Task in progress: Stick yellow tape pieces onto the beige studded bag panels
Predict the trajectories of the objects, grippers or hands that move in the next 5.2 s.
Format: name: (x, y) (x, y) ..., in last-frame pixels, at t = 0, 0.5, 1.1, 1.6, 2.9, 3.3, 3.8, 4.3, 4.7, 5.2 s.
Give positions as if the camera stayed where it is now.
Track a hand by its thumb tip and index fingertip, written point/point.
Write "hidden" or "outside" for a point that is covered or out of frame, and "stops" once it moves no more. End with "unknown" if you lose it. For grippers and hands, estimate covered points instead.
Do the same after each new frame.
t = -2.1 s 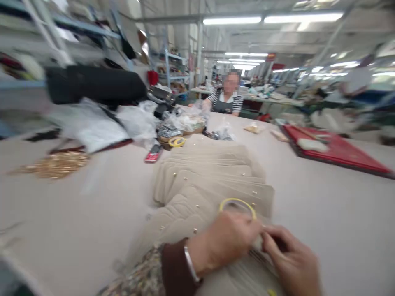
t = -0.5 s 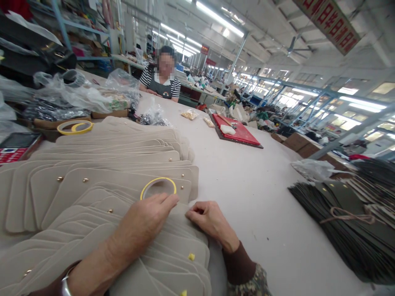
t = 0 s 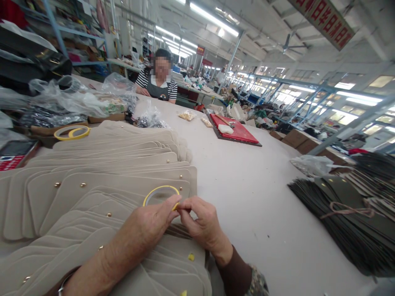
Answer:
yellow tape roll: (162, 201) (155, 198) (161, 196) (146, 197) (148, 209) (148, 209) (156, 202) (155, 203) (150, 205) (149, 202)
left hand: (174, 213)/(180, 200) (167, 206)/(170, 212) (176, 205)/(174, 209) (157, 208)/(164, 211) (151, 227)/(161, 231) (151, 227)/(161, 232) (166, 214)/(178, 206) (166, 214)/(174, 207) (163, 212)/(164, 223) (156, 217)/(164, 222)
right hand: (184, 209)/(176, 213) (178, 204)/(176, 207) (187, 195)/(186, 198) (184, 195)/(183, 198) (181, 220)/(178, 213) (180, 224)/(176, 228) (179, 217)/(178, 227) (178, 215)/(170, 219) (177, 212)/(173, 215) (184, 203)/(182, 206)

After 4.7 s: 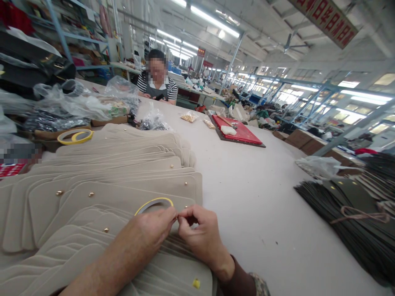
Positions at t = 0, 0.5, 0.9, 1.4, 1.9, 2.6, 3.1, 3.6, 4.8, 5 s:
yellow tape roll: (154, 210) (153, 207) (153, 207) (153, 207) (155, 206) (154, 207) (154, 207) (154, 206) (154, 199) (157, 203)
left hand: (167, 218)/(169, 229) (160, 223)/(169, 228) (161, 223)/(169, 229) (161, 223)/(169, 228) (162, 223)/(170, 229) (162, 223)/(169, 228) (162, 224)/(170, 227) (162, 224)/(170, 227) (164, 215)/(173, 214) (171, 217)/(182, 203)
right hand: (182, 218)/(178, 222) (188, 208)/(187, 211) (188, 209)/(186, 205) (188, 207)/(186, 212) (194, 199)/(195, 199) (194, 208)/(186, 207) (189, 208)/(187, 212) (190, 209)/(188, 214) (187, 217)/(185, 222) (188, 220)/(184, 226)

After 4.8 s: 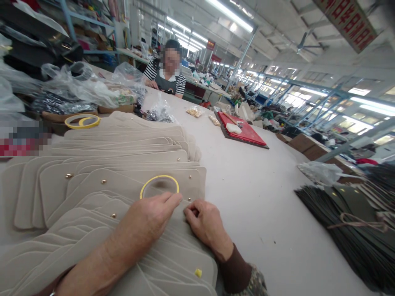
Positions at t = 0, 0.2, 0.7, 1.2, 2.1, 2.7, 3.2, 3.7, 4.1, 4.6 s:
yellow tape roll: (160, 190) (164, 194) (168, 198) (164, 197) (160, 192) (159, 193) (165, 196) (161, 196) (166, 198) (161, 193)
left hand: (169, 206)/(178, 206) (178, 208)/(189, 195) (183, 214)/(189, 199) (179, 210)/(183, 217) (169, 207)/(174, 210) (166, 206)/(171, 212) (179, 210)/(189, 192) (172, 206)/(176, 212) (176, 209)/(180, 216) (167, 209)/(174, 214)
right hand: (190, 210)/(187, 215) (191, 213)/(187, 218) (189, 211)/(182, 213) (190, 203)/(188, 207) (193, 200)/(194, 194) (191, 200)/(189, 203) (188, 209)/(184, 205) (188, 207)/(183, 211) (192, 194)/(192, 201) (197, 191)/(196, 195)

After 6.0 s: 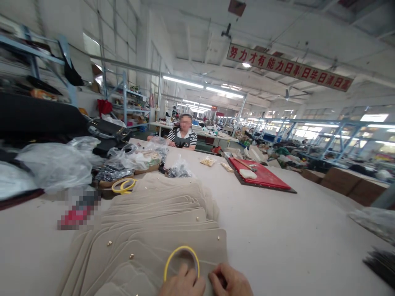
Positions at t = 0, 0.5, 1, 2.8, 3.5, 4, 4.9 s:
yellow tape roll: hidden hidden (188, 268) (187, 259) (187, 265) (191, 268) (193, 276)

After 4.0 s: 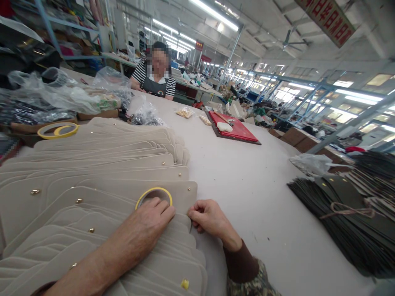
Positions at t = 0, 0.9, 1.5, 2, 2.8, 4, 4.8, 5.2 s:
left hand: (163, 218)/(166, 226) (165, 223)/(166, 232) (166, 217)/(177, 197) (165, 218)/(173, 219) (155, 217)/(162, 221) (158, 213)/(164, 218) (163, 217)/(174, 211) (161, 215)/(165, 222)
right hand: (192, 216)/(190, 219) (189, 214)/(187, 219) (186, 212)/(182, 210) (181, 217)/(174, 221) (191, 203)/(191, 208) (190, 210)/(186, 214) (176, 214)/(169, 219) (175, 207)/(174, 211)

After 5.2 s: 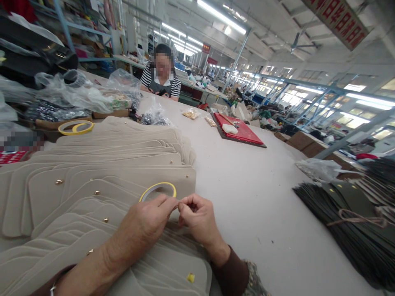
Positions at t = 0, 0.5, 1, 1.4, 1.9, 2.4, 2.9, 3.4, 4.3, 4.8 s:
yellow tape roll: (158, 197) (155, 186) (147, 195) (148, 195) (147, 194) (144, 191) (157, 187) (152, 194) stops
left hand: (169, 210)/(172, 217) (168, 201)/(169, 204) (155, 208)/(162, 211) (157, 209)/(164, 213) (156, 209)/(163, 214) (153, 208)/(160, 213) (160, 207)/(176, 191) (162, 209)/(167, 216) (162, 211)/(164, 215) (161, 210)/(165, 214)
right hand: (182, 204)/(180, 207) (186, 196)/(184, 199) (190, 199)/(189, 202) (187, 199)/(184, 203) (190, 203)/(188, 205) (184, 207)/(188, 219) (178, 207)/(172, 202) (178, 208)/(174, 212) (189, 206)/(186, 211) (192, 208)/(191, 211)

